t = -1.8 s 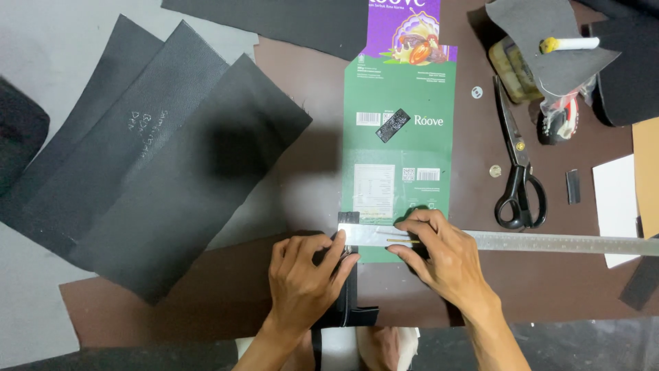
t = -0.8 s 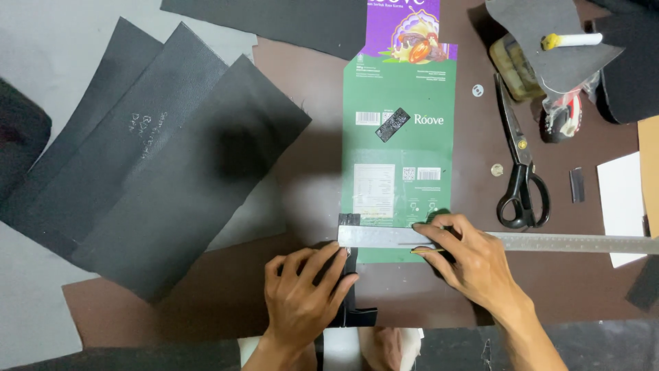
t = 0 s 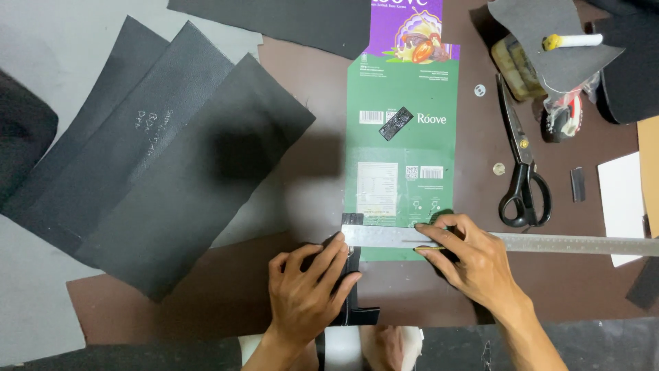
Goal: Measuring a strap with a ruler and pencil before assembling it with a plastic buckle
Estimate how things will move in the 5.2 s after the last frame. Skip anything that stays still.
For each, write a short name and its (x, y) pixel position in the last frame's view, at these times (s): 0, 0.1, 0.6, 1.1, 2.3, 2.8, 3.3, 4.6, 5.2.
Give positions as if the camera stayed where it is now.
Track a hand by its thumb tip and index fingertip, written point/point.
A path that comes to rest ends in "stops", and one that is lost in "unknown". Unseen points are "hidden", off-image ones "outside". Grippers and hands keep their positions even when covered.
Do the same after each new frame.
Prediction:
long steel ruler: (551, 244) (551, 243) (550, 244) (549, 241) (543, 238) (541, 236) (540, 237) (534, 243) (533, 243)
thin yellow marking pencil: (450, 247) (450, 247) (450, 246) hidden (405, 222) (393, 219) hidden (444, 241) (444, 241)
left hand: (359, 268)/(345, 250) (359, 267)/(343, 251) (358, 266)/(344, 249) (357, 265)/(344, 248) (357, 265)/(343, 247) (357, 265)/(342, 248) (358, 267)/(342, 248) (362, 269)/(340, 262) (360, 269)/(341, 246)
right hand: (421, 249)/(421, 226) (421, 249)/(421, 226) (421, 249)/(423, 227) (464, 231)/(443, 229) (388, 222)/(388, 222) (376, 220)/(375, 220) (448, 222)/(427, 219) (422, 249)/(425, 228) (421, 250)/(424, 229)

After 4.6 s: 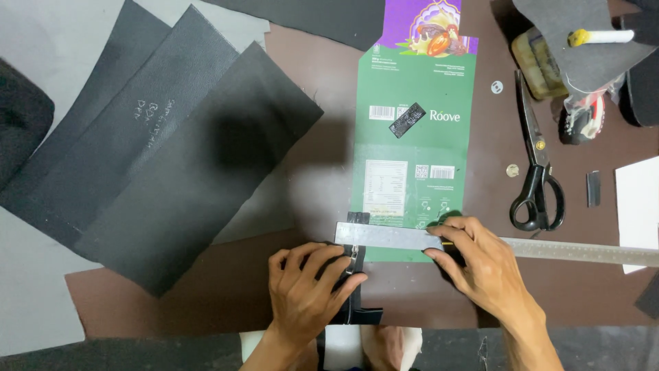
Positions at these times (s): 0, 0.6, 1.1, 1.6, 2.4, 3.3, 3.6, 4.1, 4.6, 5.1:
thin yellow marking pencil: (453, 243) (453, 244) (452, 243) (451, 243) (451, 239) (390, 223) (430, 214) (420, 217) (414, 217) (409, 219)
left hand: (367, 270)/(345, 263) (365, 270)/(347, 247) (364, 272)/(344, 244) stops
right hand: (430, 251)/(434, 229) (429, 252)/(433, 230) (429, 252)/(431, 230) (426, 251)/(429, 230) (425, 253)/(428, 229) (375, 224)/(373, 224) (419, 216)/(418, 217) (407, 218)/(407, 221) (401, 220)/(402, 220) (397, 220)/(396, 221)

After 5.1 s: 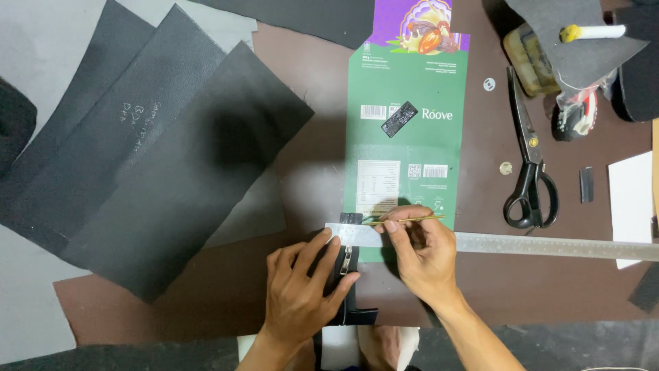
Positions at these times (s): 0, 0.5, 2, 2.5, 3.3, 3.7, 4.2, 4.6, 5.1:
long steel ruler: (539, 245) (538, 246) (568, 241) (559, 248) (552, 246) stops
thin yellow marking pencil: (403, 221) (400, 221) (458, 217) (449, 211) (439, 223) stops
black zippered strap piece: (347, 278) (347, 278) (351, 281) (349, 280) (356, 283) (373, 297) (406, 331) (404, 334) (407, 322)
left hand: (357, 271)/(337, 243) (357, 271)/(337, 243) (364, 273)/(331, 237) (357, 277)/(339, 231) (364, 289)/(341, 234) (380, 310)/(353, 246) (411, 348)/(388, 271) (413, 307)/(384, 255) (425, 293)/(394, 246)
right hand: (391, 222)/(390, 223) (386, 222)/(384, 226) (441, 217)/(454, 195) (442, 214)/(448, 193) (441, 236)/(429, 215) (418, 278)/(426, 234) (417, 325)/(415, 280) (419, 289)/(427, 249) (420, 279)/(432, 241)

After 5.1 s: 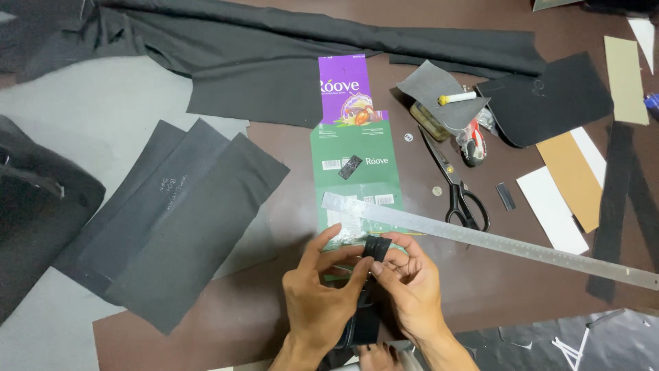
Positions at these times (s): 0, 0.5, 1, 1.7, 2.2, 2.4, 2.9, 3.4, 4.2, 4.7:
black zippered strap piece: (366, 294) (390, 306) (350, 260) (354, 286) (358, 287) (359, 287) (361, 286) (361, 287) (366, 289) (371, 291)
left hand: (368, 261)/(340, 228) (396, 311)/(389, 263) (375, 256)/(374, 228) (383, 274)/(387, 257) (388, 274)/(391, 259) (387, 273)/(392, 257) (389, 269)/(391, 262) (385, 262)/(387, 261) (388, 261)/(390, 271) (389, 262)/(391, 270)
right hand: (374, 264)/(381, 239) (406, 288)/(408, 247) (379, 248)/(395, 213) (395, 278)/(395, 250) (399, 277)/(400, 259) (399, 275)/(400, 260) (403, 271)/(400, 263) (403, 261)/(399, 261) (406, 260)/(402, 262) (412, 257)/(401, 259)

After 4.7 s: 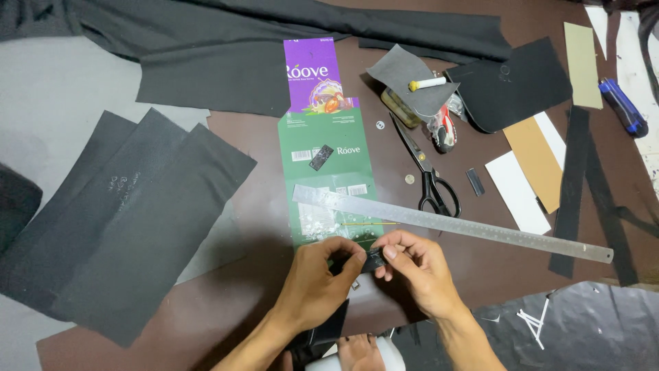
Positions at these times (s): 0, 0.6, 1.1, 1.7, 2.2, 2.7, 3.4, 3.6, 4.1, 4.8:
black zippered strap piece: (344, 285) (348, 287) (348, 287) (349, 287) (348, 286) (352, 287) (356, 290) stops

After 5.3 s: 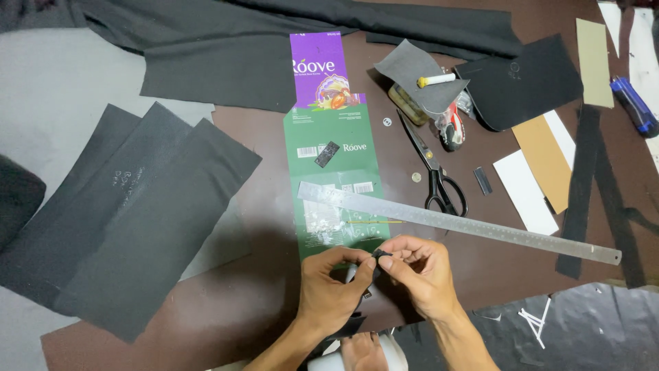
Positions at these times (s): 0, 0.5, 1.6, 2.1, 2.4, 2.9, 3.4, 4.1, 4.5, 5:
black zippered strap piece: (361, 290) (367, 292) (363, 289) (365, 287) (370, 285) (372, 288) (356, 288) (353, 287) (352, 289) (352, 306)
left hand: (370, 260)/(373, 263) (378, 268)/(378, 273) (364, 250)/(366, 254) (367, 248)/(369, 252) (383, 263)/(382, 265) (387, 266)/(384, 271) (352, 243)/(355, 243) (355, 248)/(356, 238) (361, 256)/(360, 238) (344, 287)/(323, 197)
right hand: (382, 259)/(379, 256) (389, 259)/(389, 263) (374, 271)/(382, 222) (385, 251)/(408, 207) (389, 257)/(380, 205) (389, 255)/(371, 210) (351, 266)/(362, 223) (355, 262)/(373, 227) (356, 264)/(373, 227) (356, 310)/(368, 245)

